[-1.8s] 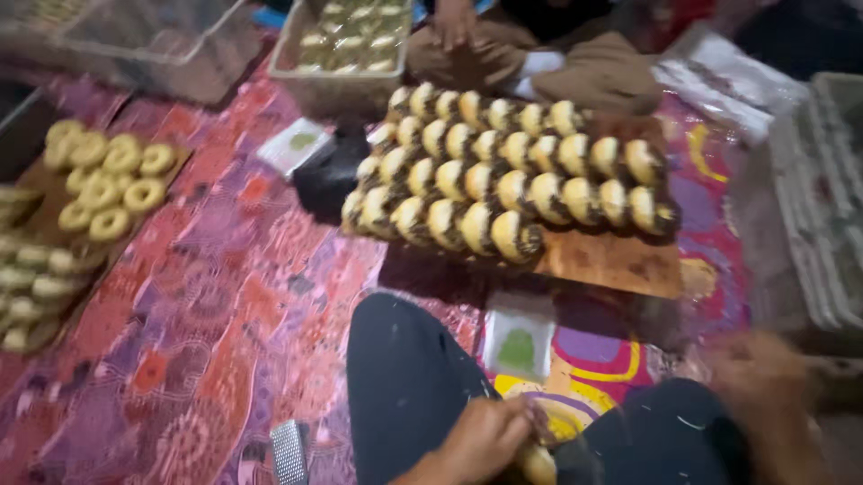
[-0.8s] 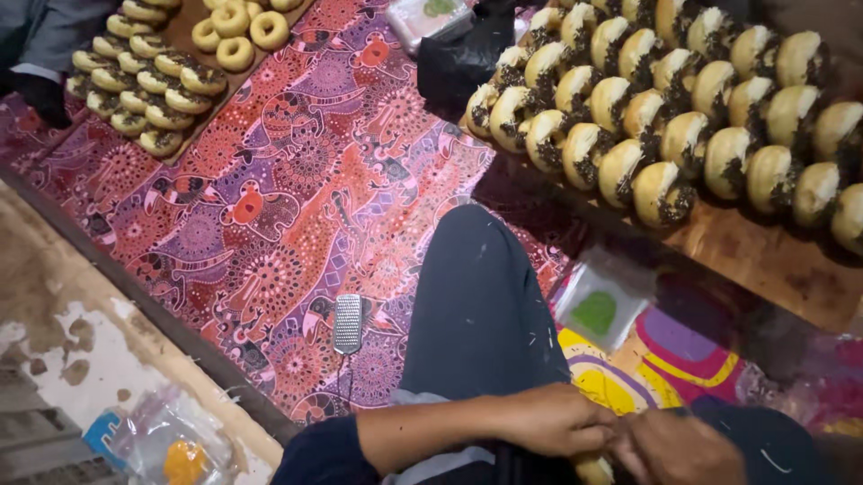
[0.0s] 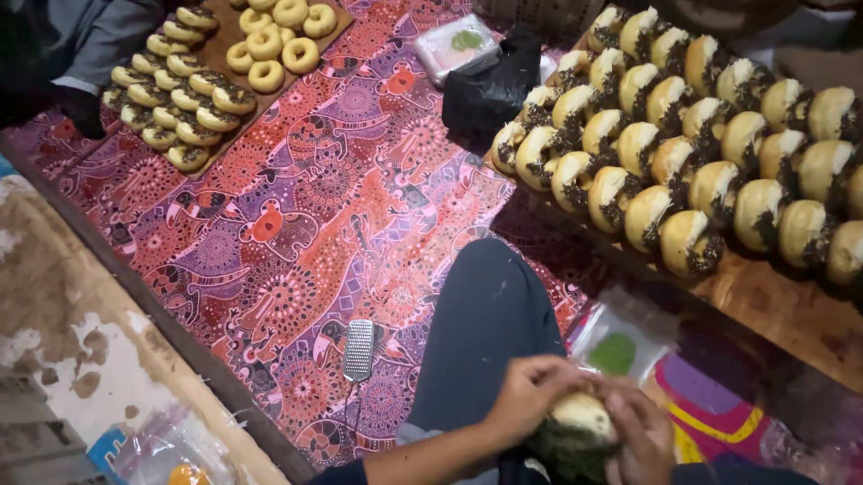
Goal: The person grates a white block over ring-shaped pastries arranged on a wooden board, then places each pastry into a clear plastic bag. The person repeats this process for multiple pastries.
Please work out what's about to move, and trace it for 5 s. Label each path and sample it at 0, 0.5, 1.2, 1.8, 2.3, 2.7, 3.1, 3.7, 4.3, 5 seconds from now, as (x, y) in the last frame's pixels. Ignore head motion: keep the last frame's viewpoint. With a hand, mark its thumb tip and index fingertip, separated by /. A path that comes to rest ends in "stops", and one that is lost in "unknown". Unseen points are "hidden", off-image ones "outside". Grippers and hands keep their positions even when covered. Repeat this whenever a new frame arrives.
ring doughnut with chocolate sprinkles: (580, 428) (497, 315) (690, 373) (722, 387) stops
ring doughnut with chocolate sprinkles: (690, 244) (690, 244) (690, 244) (690, 244) (690, 244) (693, 255) (749, 303) (690, 387) (658, 417) (597, 436)
clear plastic bag with green logo: (580, 434) (497, 315) (690, 373) (722, 387) stops
clear plastic bag with green logo: hidden hidden (615, 358) (603, 361) (563, 322) (543, 300) (556, 305) (662, 349) (651, 408) (586, 423)
left hand: (576, 363)/(594, 360) (473, 365)/(468, 341) (586, 382)/(597, 348) (572, 366)/(596, 315) (549, 292)/(567, 302) (511, 268)/(538, 273) (524, 269)/(551, 271) (616, 319)/(638, 321) (631, 410)/(617, 335) (550, 379)/(562, 383)
right hand: (619, 400)/(603, 390) (531, 337)/(525, 339) (688, 375)/(698, 379) (584, 324)/(604, 335) (576, 379)/(576, 347) (657, 263)/(750, 252) (678, 307)/(806, 341) (634, 398)/(809, 409) (676, 398)/(676, 381) (724, 477)/(729, 479)

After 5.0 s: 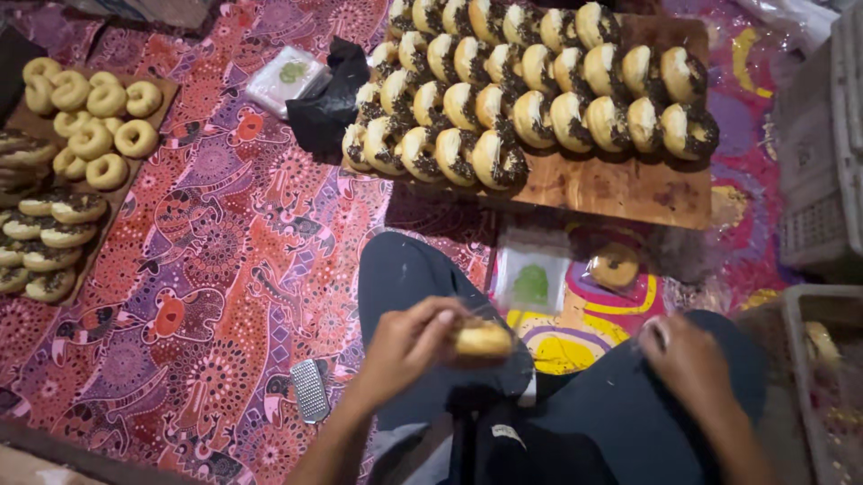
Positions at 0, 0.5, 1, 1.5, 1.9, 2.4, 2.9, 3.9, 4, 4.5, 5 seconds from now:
ring doughnut with chocolate sprinkles: (480, 339) (499, 349) (401, 301) (444, 315) (618, 265) (609, 256) stops
ring doughnut with chocolate sprinkles: (499, 160) (499, 160) (499, 160) (499, 160) (499, 160) (499, 160) (499, 160) (499, 160) (499, 160) (533, 180) (551, 171)
clear plastic bag with green logo: (480, 337) (499, 353) (401, 301) (444, 315) (619, 264) (609, 256) stops
clear plastic bag with green logo: hidden hidden hidden hidden (529, 280) (525, 283) (500, 273) (440, 250) (438, 259) (434, 277) (451, 244)
left hand: (453, 319)/(467, 318) (446, 299)/(481, 284) (387, 327)/(383, 324) (411, 340)/(415, 338) (495, 276)/(493, 263) (510, 285)/(510, 254) (516, 251)/(497, 203) (415, 222)/(438, 218) (414, 229)/(443, 222) (409, 246)/(440, 241) (412, 234)/(437, 223)
right hand: (636, 334)/(641, 333) (501, 350)/(496, 315) (441, 300)/(440, 293) (461, 306)/(462, 288) (616, 258)/(646, 258) (512, 260)/(519, 260) (509, 246)/(512, 236) (528, 286)/(534, 260) (533, 250)/(551, 216) (537, 208)/(584, 138) (527, 190)/(609, 147)

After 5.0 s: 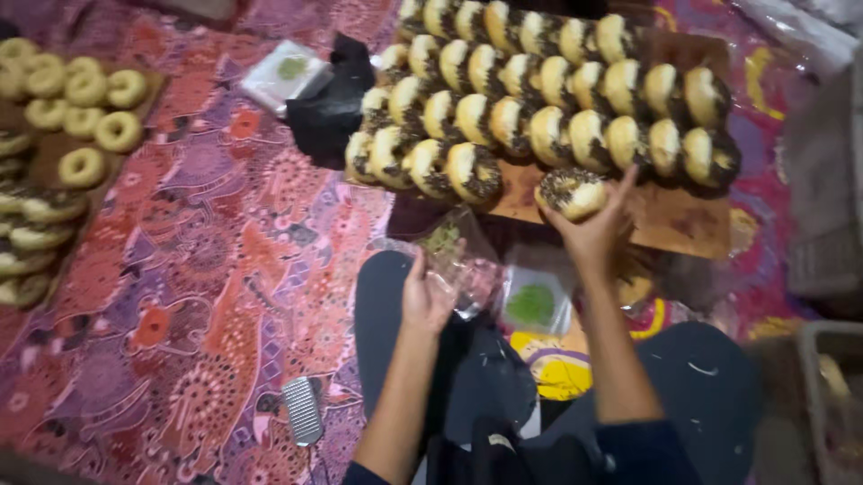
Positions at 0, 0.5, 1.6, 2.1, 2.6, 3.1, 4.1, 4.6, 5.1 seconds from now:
ring doughnut with chocolate sprinkles: (634, 280) (634, 280) (634, 280) (634, 280) (634, 280) (634, 280) hidden hidden (770, 402)
ring doughnut with chocolate sprinkles: (572, 195) (603, 320) (572, 388) (507, 368) (528, 382) (421, 310) (621, 283) (627, 290) (803, 421)
clear plastic bag with green logo: (634, 280) (634, 280) (634, 280) (634, 280) (634, 280) (634, 280) hidden hidden (770, 402)
clear plastic bag with green logo: (458, 263) (581, 300) (569, 376) (506, 356) (527, 385) (422, 311) (613, 283) (613, 289) (772, 420)
left hand: (416, 248)/(443, 238) (535, 284)/(562, 264) (542, 340)/(562, 345) (467, 324)/(489, 328) (447, 314)/(500, 302) (393, 321)/(388, 318) (574, 277)/(574, 270) (575, 262)/(576, 265) (597, 370)/(610, 345)
right hand: (539, 209)/(627, 169) (580, 358)/(718, 314) (594, 364)/(587, 337) (636, 371)/(638, 341) (526, 396)/(523, 363) (454, 298)/(447, 297) (623, 284)/(634, 270) (611, 277)/(611, 271) (769, 431)/(752, 366)

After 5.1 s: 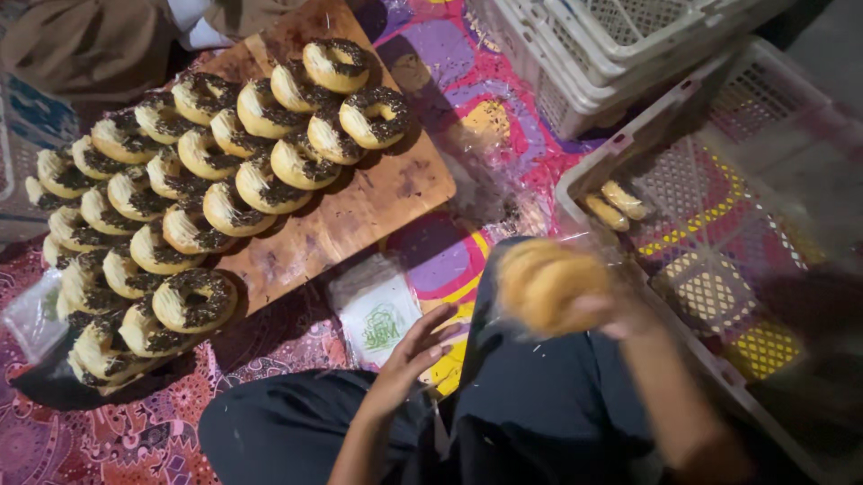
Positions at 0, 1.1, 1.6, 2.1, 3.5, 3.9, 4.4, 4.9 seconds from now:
ring doughnut with chocolate sprinkles: (194, 300) (194, 300) (194, 300) (194, 300) (194, 300) (283, 332) (338, 366) (349, 348)
clear plastic bag with green logo: (378, 317) (378, 317) (381, 311) (385, 318) (265, 406) (274, 370) (294, 350) (316, 343)
left hand: (438, 353)/(445, 312) (308, 378)/(317, 356) (370, 310)/(343, 297) (376, 318)/(362, 293) (237, 412)/(253, 382) (242, 384)/(255, 350) (306, 353)/(307, 322) (318, 347)/(333, 320)
right hand: (575, 301)/(548, 241) (611, 202)/(608, 199) (401, 281)/(405, 264) (355, 309)/(369, 301) (333, 272)/(342, 183) (321, 350)/(316, 242) (372, 383)/(396, 264) (373, 373)/(401, 273)

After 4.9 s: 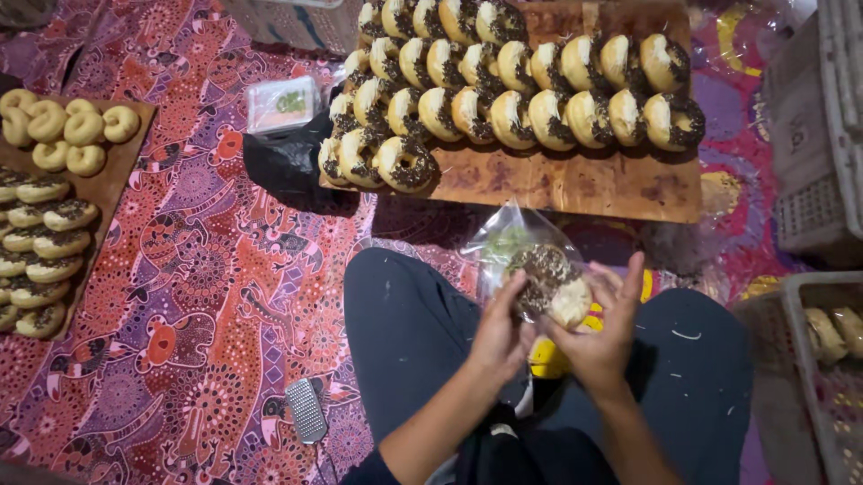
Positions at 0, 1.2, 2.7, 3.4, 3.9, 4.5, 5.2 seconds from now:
ring doughnut with chocolate sprinkles: (549, 284) (533, 347) (395, 316) (596, 255) stops
ring doughnut with chocolate sprinkles: (405, 163) (405, 163) (405, 163) (405, 163) (405, 163) (405, 163) (492, 176)
clear plastic bag with green logo: (523, 263) (533, 338) (394, 316) (596, 255) stops
clear plastic bag with green logo: (518, 276) (518, 276) (518, 276) (518, 276) (518, 288) (355, 255) (410, 248)
left hand: (512, 268)/(528, 257) (512, 303)/(526, 299) (381, 341)/(381, 348) (512, 302)/(498, 256) (503, 299)/(494, 252) (333, 258)/(349, 242) (379, 250)/(404, 236)
right hand: (541, 317)/(643, 257) (579, 298)/(568, 277) (441, 312)/(442, 319) (603, 260)/(632, 250) (498, 276)/(511, 268) (407, 208)/(449, 155) (485, 212)/(548, 156)

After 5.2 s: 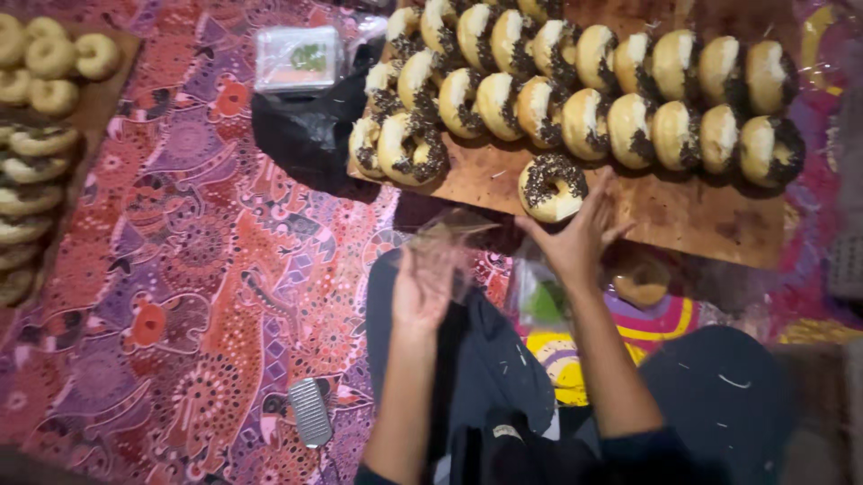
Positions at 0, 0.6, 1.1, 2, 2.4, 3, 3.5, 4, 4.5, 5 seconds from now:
ring doughnut with chocolate sprinkles: (553, 189) (537, 288) (543, 288) (570, 428) (555, 407) (419, 310) (504, 311) (653, 278) stops
clear plastic bag with green logo: (445, 256) (514, 275) (548, 284) (574, 432) (554, 413) (419, 311) (505, 311) (653, 278) stops
clear plastic bag with green logo: hidden hidden hidden (556, 290) (556, 290) (556, 290) (556, 290) (556, 290) (552, 303) (354, 278)
left hand: (403, 246)/(431, 233) (477, 254)/(489, 237) (524, 271)/(528, 260) (545, 372)/(555, 365) (543, 378)/(571, 370) (402, 339)/(397, 339) (471, 360)/(452, 320) (523, 302)/(521, 258) (546, 297)/(514, 240) (318, 281)/(332, 259)
right hand: (526, 219)/(616, 171) (531, 327)/(623, 244) (587, 329)/(611, 298) (670, 324)/(680, 323) (552, 407)/(535, 367) (458, 312)/(457, 306) (522, 310)/(526, 284) (575, 266)/(573, 252) (529, 274)/(524, 271) (418, 206)/(453, 157)

